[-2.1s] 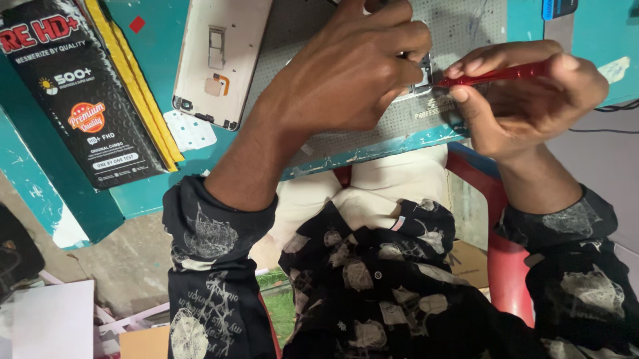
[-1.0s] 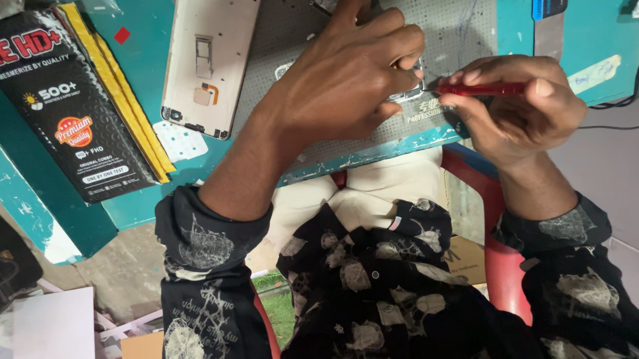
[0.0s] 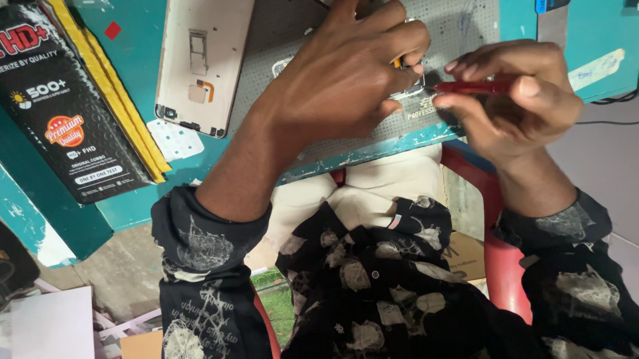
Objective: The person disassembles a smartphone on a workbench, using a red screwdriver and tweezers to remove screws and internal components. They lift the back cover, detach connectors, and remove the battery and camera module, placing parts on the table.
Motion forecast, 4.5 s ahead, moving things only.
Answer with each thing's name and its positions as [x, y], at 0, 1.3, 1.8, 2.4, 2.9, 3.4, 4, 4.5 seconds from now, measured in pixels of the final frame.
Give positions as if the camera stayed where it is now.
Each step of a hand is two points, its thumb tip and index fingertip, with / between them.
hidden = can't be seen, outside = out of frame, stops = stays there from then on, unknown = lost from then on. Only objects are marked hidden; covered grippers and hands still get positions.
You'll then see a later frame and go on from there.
red screwdriver: [477, 88] [461, 94] [475, 87] [473, 87] [477, 86] [478, 88] [472, 92] [489, 104]
left hand: [396, 113]/[407, 88] [393, 116]/[404, 91] [394, 117]/[405, 93] [393, 119]/[409, 89] [395, 117]/[410, 86] [383, 98]/[404, 93] [419, 89]/[409, 86] [418, 88]/[412, 86]
right hand: [435, 99]/[516, 78] [421, 117]/[502, 98] [447, 93]/[507, 72] [436, 100]/[520, 74] [455, 98]/[505, 78] [433, 108]/[516, 80] [432, 109]/[502, 89] [452, 109]/[543, 116]

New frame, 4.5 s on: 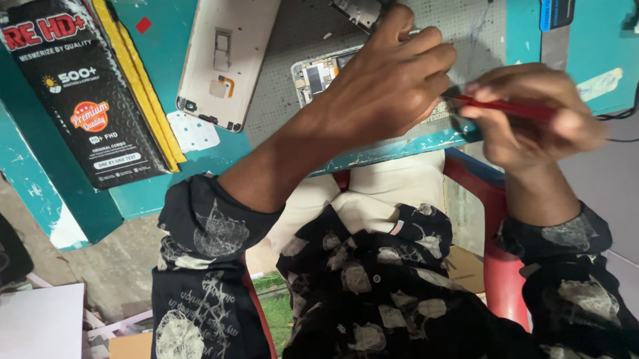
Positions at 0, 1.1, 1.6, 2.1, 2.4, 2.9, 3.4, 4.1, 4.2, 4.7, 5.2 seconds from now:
red screwdriver: [507, 108] [515, 95] [505, 97] [502, 97] [500, 94] [500, 91] [493, 94] [551, 78] [551, 66] [553, 74] [556, 73]
left hand: [435, 94]/[430, 93] [420, 86]/[429, 85] [419, 83]/[431, 84] [415, 83]/[422, 88] [411, 83]/[436, 86] [419, 84]/[436, 88] [440, 88]/[438, 86] [434, 66]/[424, 55] [397, 42]/[393, 34] [223, 11]/outside outside
right hand: [469, 114]/[561, 117] [476, 103]/[577, 88] [463, 110]/[557, 94] [473, 98]/[549, 85] [457, 96]/[549, 88] [466, 98]/[547, 83] [445, 95]/[548, 83] [515, 70]/[612, 64] [519, 66]/[605, 58] [496, 63]/outside [498, 70]/outside

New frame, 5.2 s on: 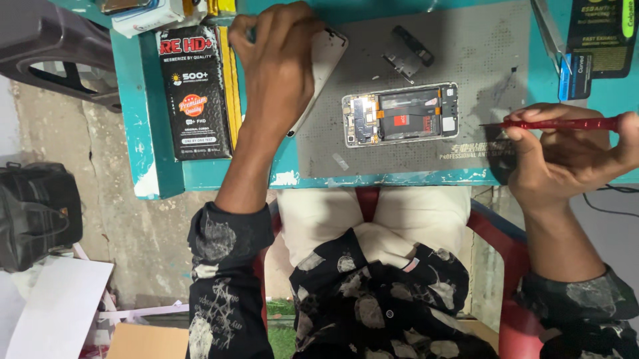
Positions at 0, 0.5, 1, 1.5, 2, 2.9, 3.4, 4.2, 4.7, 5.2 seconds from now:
red screwdriver: [561, 125] [529, 113] [492, 106] [479, 108] [476, 114] [475, 109] [475, 113] [518, 89] [503, 78] [507, 73]
left hand: [312, 41]/[322, 21] [373, 157]/[376, 126] [373, 155]/[380, 129] [372, 152]/[378, 128] [372, 152]/[379, 128] [371, 151]/[377, 130] [371, 152]/[375, 131] [390, 151]/[392, 112] [407, 151]/[401, 94] [406, 153]/[405, 93]
right hand: [516, 123]/[622, 119] [489, 121]/[587, 104] [465, 134]/[536, 103] [464, 138]/[526, 115] [470, 143]/[514, 128] [450, 143]/[524, 119] [466, 132]/[518, 121] [500, 119]/[586, 91] [491, 102]/[517, 70] [481, 110]/[477, 105]

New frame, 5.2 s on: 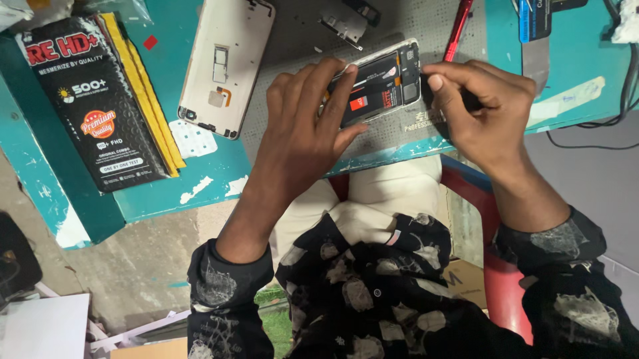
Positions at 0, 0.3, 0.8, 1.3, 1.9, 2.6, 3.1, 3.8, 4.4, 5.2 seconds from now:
opened smartphone body: [359, 90] [360, 90] [360, 90] [359, 82] [351, 74] [369, 95] [371, 98] [367, 91] stops
left hand: [364, 136]/[347, 71] [365, 136]/[347, 70] [365, 136]/[343, 72] [362, 130]/[343, 72] [364, 120]/[341, 60] [378, 137]/[360, 81] [380, 139]/[362, 85] [371, 131]/[353, 74] [373, 131]/[353, 76] [374, 136]/[357, 80]
right hand: [435, 74]/[430, 69] [429, 79]/[425, 73] [410, 110]/[415, 102] [412, 105]/[424, 106] [413, 98]/[426, 86] [425, 124]/[433, 109] [427, 100]/[428, 90] [553, 31]/[551, 24] [528, 32]/[570, 13] [516, 61]/[538, 38]

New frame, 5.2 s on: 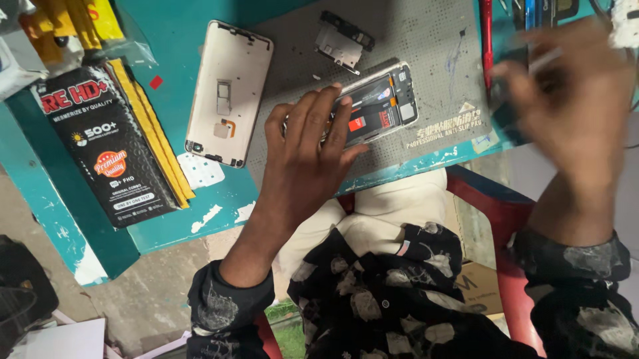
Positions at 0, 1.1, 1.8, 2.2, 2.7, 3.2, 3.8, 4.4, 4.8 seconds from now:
opened smartphone body: [354, 112] [376, 117] [375, 117] [374, 116] [334, 98] [332, 95] [342, 115] [333, 109] [333, 110]
left hand: [364, 156]/[343, 104] [352, 144]/[348, 123] [319, 140]/[328, 129] [325, 142]/[331, 134] [271, 136]/[255, 119] [277, 132]/[265, 112] [303, 120]/[291, 96] stops
right hand: [500, 76]/[519, 53] [424, 96]/[434, 90] [436, 91]/[433, 85] [442, 88]/[437, 83] [424, 90]/[429, 73] [410, 98]/[418, 96] [267, 52]/[266, 31] [236, 28]/[229, 11] [260, 50]/[250, 41]

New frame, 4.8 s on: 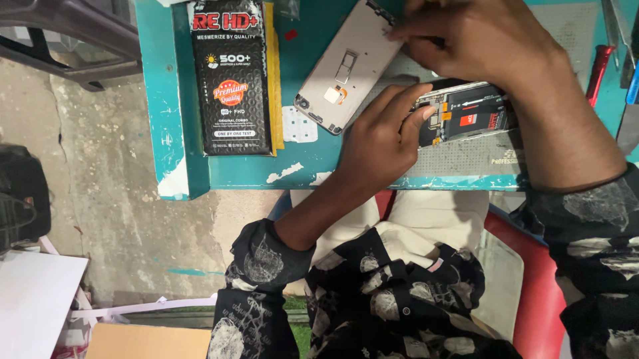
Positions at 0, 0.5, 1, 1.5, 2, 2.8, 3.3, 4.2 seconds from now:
right hand: [407, 42]/[400, 31] [407, 40]/[392, 25] [407, 33]/[397, 19] [393, 38]/[383, 25] [384, 51]/[368, 52] unknown

